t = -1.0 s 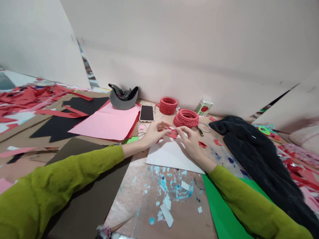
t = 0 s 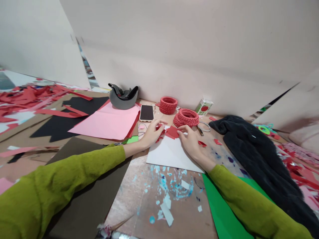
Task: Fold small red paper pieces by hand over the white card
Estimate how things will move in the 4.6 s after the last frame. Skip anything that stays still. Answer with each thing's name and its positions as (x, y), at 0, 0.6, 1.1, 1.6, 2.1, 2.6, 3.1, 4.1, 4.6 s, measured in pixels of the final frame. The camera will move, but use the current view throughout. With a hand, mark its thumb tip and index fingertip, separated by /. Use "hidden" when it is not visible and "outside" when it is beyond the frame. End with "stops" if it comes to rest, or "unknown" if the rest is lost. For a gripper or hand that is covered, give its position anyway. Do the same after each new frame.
left hand: (165, 126)/(168, 125) (170, 130)/(172, 124) (173, 132)/(174, 131) (173, 131)/(174, 131) (172, 131)/(174, 132) (173, 134)/(174, 134) (171, 130)/(170, 130) (172, 134)/(174, 130) (172, 133)/(174, 132)

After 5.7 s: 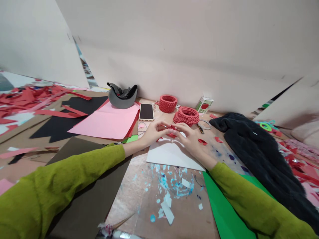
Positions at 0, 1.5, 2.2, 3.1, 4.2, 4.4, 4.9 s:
left hand: (172, 131)/(170, 128) (172, 130)/(173, 131) (173, 132)/(173, 134) (171, 129)/(171, 131) (173, 133)/(172, 135) (174, 134)/(172, 136) (173, 134)/(170, 137)
right hand: (175, 131)/(171, 126) (178, 129)/(174, 131) (175, 132)/(174, 135) (175, 134)/(171, 135) (175, 131)/(175, 132) stops

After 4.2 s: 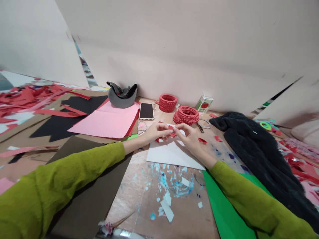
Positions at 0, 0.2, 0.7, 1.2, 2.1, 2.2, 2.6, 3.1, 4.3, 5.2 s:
left hand: (173, 132)/(172, 134) (174, 133)/(172, 135) (173, 133)/(170, 136) (172, 127)/(175, 132) (172, 131)/(172, 128) (172, 130)/(171, 128) (172, 130)/(170, 128) (172, 130)/(170, 129) (172, 130)/(171, 128) (174, 134)/(175, 131)

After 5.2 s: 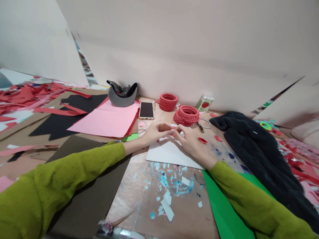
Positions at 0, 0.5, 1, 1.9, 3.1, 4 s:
left hand: (175, 133)/(175, 130) (175, 133)/(173, 131) (173, 131)/(169, 126) (172, 131)/(170, 128) (171, 130)/(171, 127) (171, 132)/(172, 130)

